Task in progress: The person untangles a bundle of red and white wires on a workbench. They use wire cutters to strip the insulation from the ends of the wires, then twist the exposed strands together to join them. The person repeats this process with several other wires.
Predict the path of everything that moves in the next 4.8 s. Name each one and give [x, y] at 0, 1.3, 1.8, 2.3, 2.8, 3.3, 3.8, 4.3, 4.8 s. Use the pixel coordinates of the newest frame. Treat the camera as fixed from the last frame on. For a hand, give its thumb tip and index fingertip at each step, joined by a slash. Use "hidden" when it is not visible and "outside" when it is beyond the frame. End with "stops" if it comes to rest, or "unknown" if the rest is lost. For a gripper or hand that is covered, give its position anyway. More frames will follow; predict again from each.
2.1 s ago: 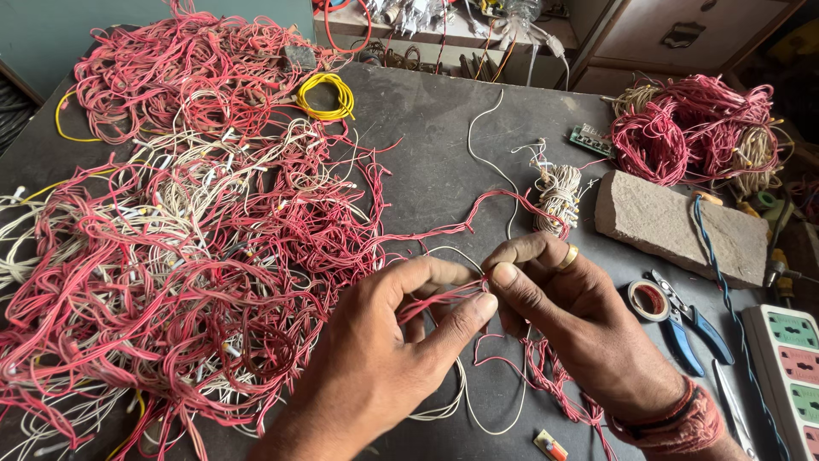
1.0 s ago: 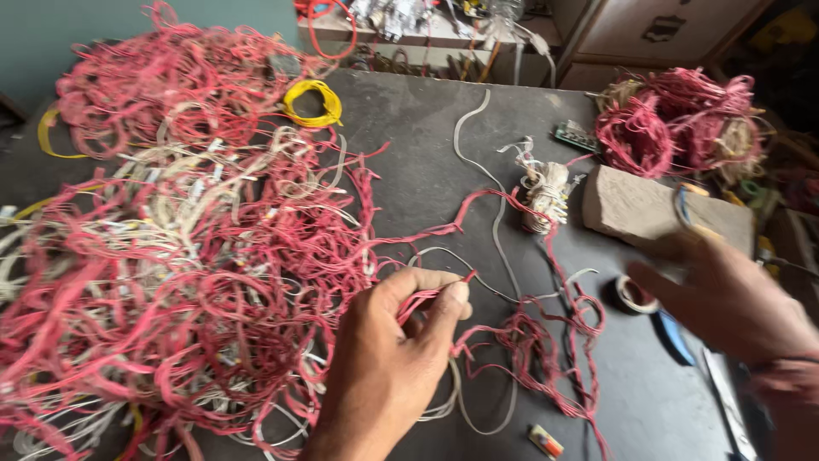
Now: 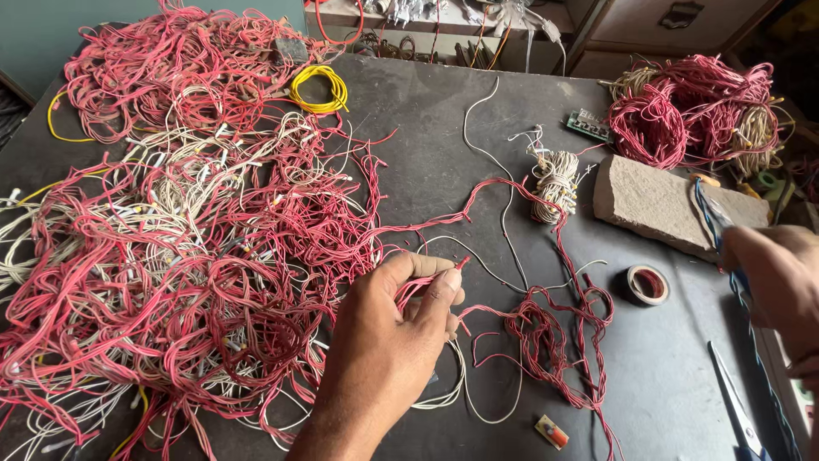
blue-handled wire stripper: [722, 225] [494, 270] [470, 275] [470, 279] [497, 263] [511, 256] [521, 254] [513, 259] [474, 277]
twisted red wire strand: [420, 284] [402, 281] [406, 287] [409, 288] [407, 288] [417, 294] [427, 295] [406, 280] [403, 280]
left hand: [457, 275]/[453, 278] [437, 259]/[430, 259] [446, 266]/[438, 257] [448, 270]/[445, 262] [448, 267]/[445, 259] [454, 275]/[445, 267] [457, 281]/[445, 287] [447, 263]/[445, 265] [439, 264]/[441, 265]
right hand: [717, 248]/[710, 262] [478, 295]/[491, 257] [459, 306]/[462, 248] [458, 313]/[461, 255] [475, 283]/[486, 257] [464, 275]/[458, 271] [481, 268]/[480, 271] [481, 276]/[490, 259] [465, 297]/[471, 259]

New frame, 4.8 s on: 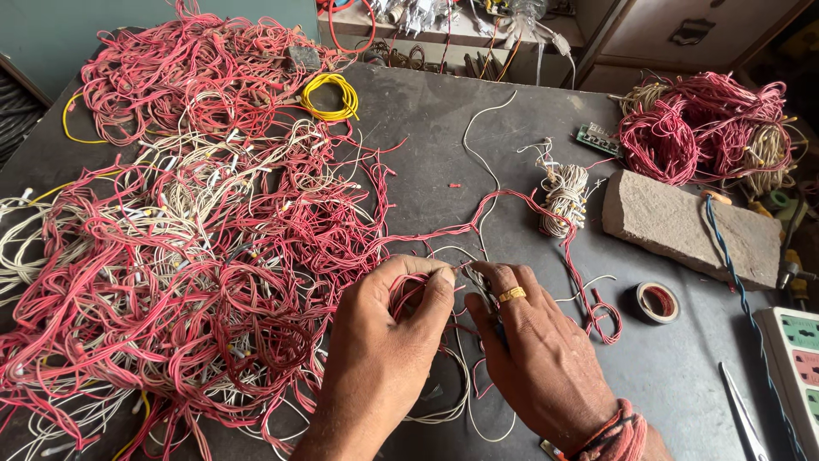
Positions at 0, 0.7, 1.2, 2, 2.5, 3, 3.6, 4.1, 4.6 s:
blue-handled wire stripper: [484, 292] [478, 294] [472, 300] [476, 297] [469, 284] [513, 282] [527, 275] [517, 277] [484, 293]
twisted red wire strand: [409, 291] [409, 293] [408, 296] [407, 291] [418, 295] [412, 295] [431, 302] [425, 304] [410, 296]
left hand: [447, 276]/[448, 277] [451, 276]/[451, 273] [453, 277]/[447, 280] [446, 272]/[445, 283] [454, 272]/[447, 278] [445, 274]/[438, 287] [467, 289]/[468, 298] [464, 294]/[465, 309] [450, 281]/[453, 293]
right hand: [471, 310]/[478, 272] [466, 315]/[480, 286] [465, 315]/[482, 302] [457, 323]/[475, 283] [478, 311]/[479, 294] [491, 281]/[475, 295] [482, 284]/[475, 306] [482, 286]/[474, 293] [471, 304]/[478, 276]

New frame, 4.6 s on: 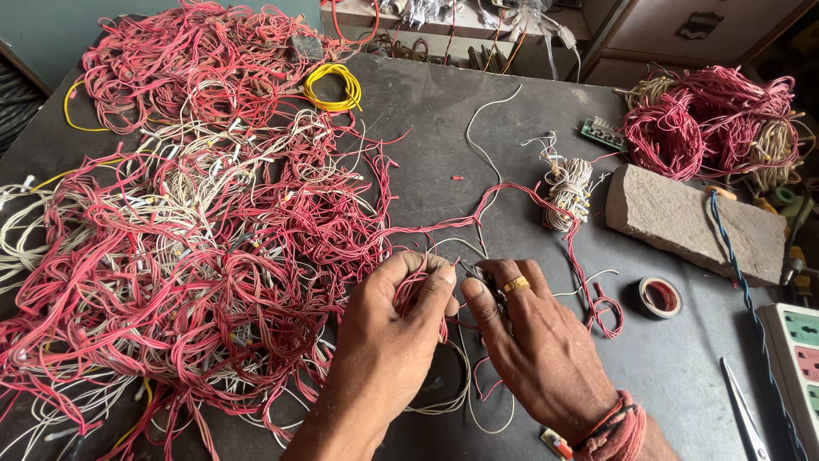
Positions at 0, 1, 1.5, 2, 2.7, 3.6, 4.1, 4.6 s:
blue-handled wire stripper: [486, 284] [475, 284] [473, 282] [471, 286] hidden [676, 308] stops
twisted red wire strand: [412, 288] [412, 292] [412, 291] [411, 293] [435, 300] [419, 286] [469, 269] [466, 270]
left hand: [452, 273]/[455, 285] [451, 275]/[452, 286] [450, 273]/[452, 284] [452, 274]/[455, 293] [469, 285]/[465, 295] [458, 266]/[462, 277] [464, 263]/[472, 278] [452, 271]/[455, 261]
right hand: [473, 296]/[480, 269] [468, 295]/[477, 286] [467, 296]/[477, 283] [465, 296]/[484, 299] [585, 245]/[588, 236] [492, 318]/[474, 281] [494, 274]/[479, 265] [483, 270]/[474, 266]

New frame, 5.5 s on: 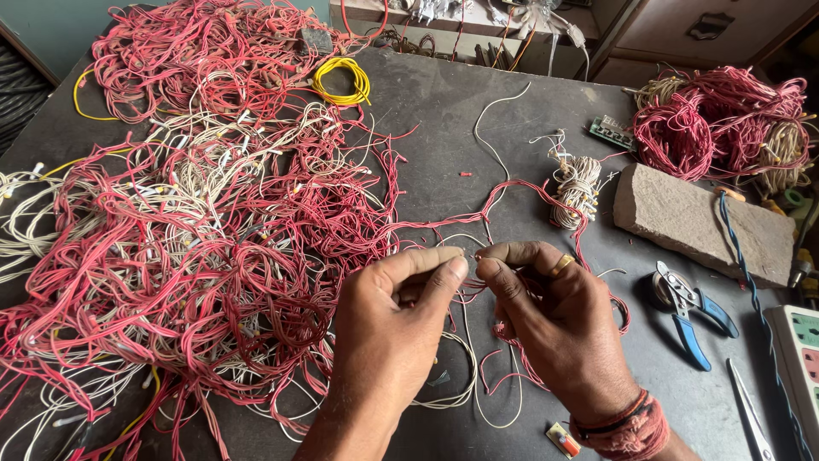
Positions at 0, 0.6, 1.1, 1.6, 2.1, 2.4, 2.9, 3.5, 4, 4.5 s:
twisted red wire strand: [470, 282] [468, 286] [468, 288] [465, 291] [466, 312] [467, 316] [463, 300] stops
left hand: [461, 262]/[458, 254] [463, 270]/[466, 260] [468, 269]/[468, 258] [460, 272]/[456, 265] [452, 288]/[443, 284] [454, 294]/[447, 290] [465, 291]/[463, 282] [464, 292]/[458, 283] [455, 286]/[450, 274] [451, 289]/[449, 269]
right hand: [490, 273]/[482, 267] [487, 278]/[474, 269] [490, 282]/[477, 274] [482, 291]/[477, 267] [479, 300]/[471, 284] [480, 302]/[474, 290] [491, 277]/[474, 280] [486, 284]/[483, 276] [495, 282]/[493, 265] [479, 299]/[479, 261]

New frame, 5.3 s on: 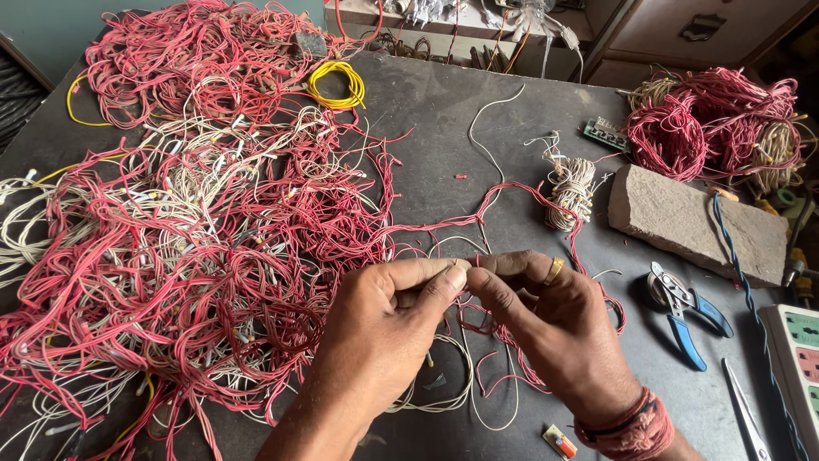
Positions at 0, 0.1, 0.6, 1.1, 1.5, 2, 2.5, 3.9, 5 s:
twisted red wire strand: [467, 295] [466, 294] [463, 290] [483, 298] [455, 298] [472, 298] [463, 286] stops
left hand: [461, 274]/[473, 277] [462, 274]/[472, 276] [453, 263]/[449, 269] [477, 284]/[484, 264] [474, 299]/[459, 260] [463, 282]/[441, 248] [444, 261]/[440, 247] [456, 273]/[447, 265] [459, 275]/[452, 269]
right hand: [480, 287]/[471, 274] [489, 280]/[478, 270] [493, 282]/[483, 278] [506, 270]/[486, 265] [530, 252]/[511, 247] [489, 279]/[475, 274] [492, 279]/[481, 261] [485, 285]/[472, 271] [493, 279]/[473, 249]

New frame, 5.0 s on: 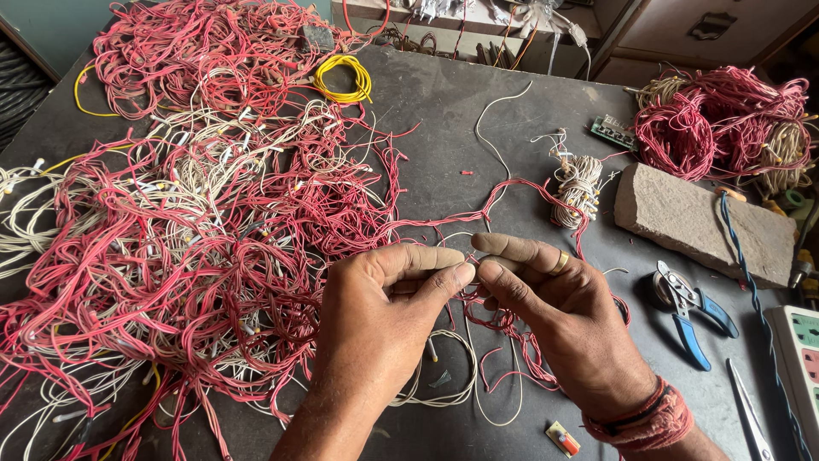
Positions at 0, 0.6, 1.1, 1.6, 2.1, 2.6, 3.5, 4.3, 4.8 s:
twisted red wire strand: [470, 282] [470, 283] [474, 286] [459, 285] [472, 285] [489, 292] [500, 303] [478, 294] [485, 296]
left hand: [465, 271]/[458, 264] [465, 268]/[458, 261] [472, 276]/[465, 267] [485, 286]/[473, 269] [489, 287]/[475, 268] [475, 267]/[471, 276] [472, 293]/[463, 280] [464, 277]/[458, 270] [454, 293]/[466, 262]
right hand: [498, 275]/[478, 246] [495, 273]/[475, 245] [501, 271]/[480, 266] [494, 268]/[475, 272] [510, 260]/[488, 260] [510, 265]/[487, 259] [519, 266]/[489, 283] [500, 288]/[491, 259] [509, 276]/[492, 296]

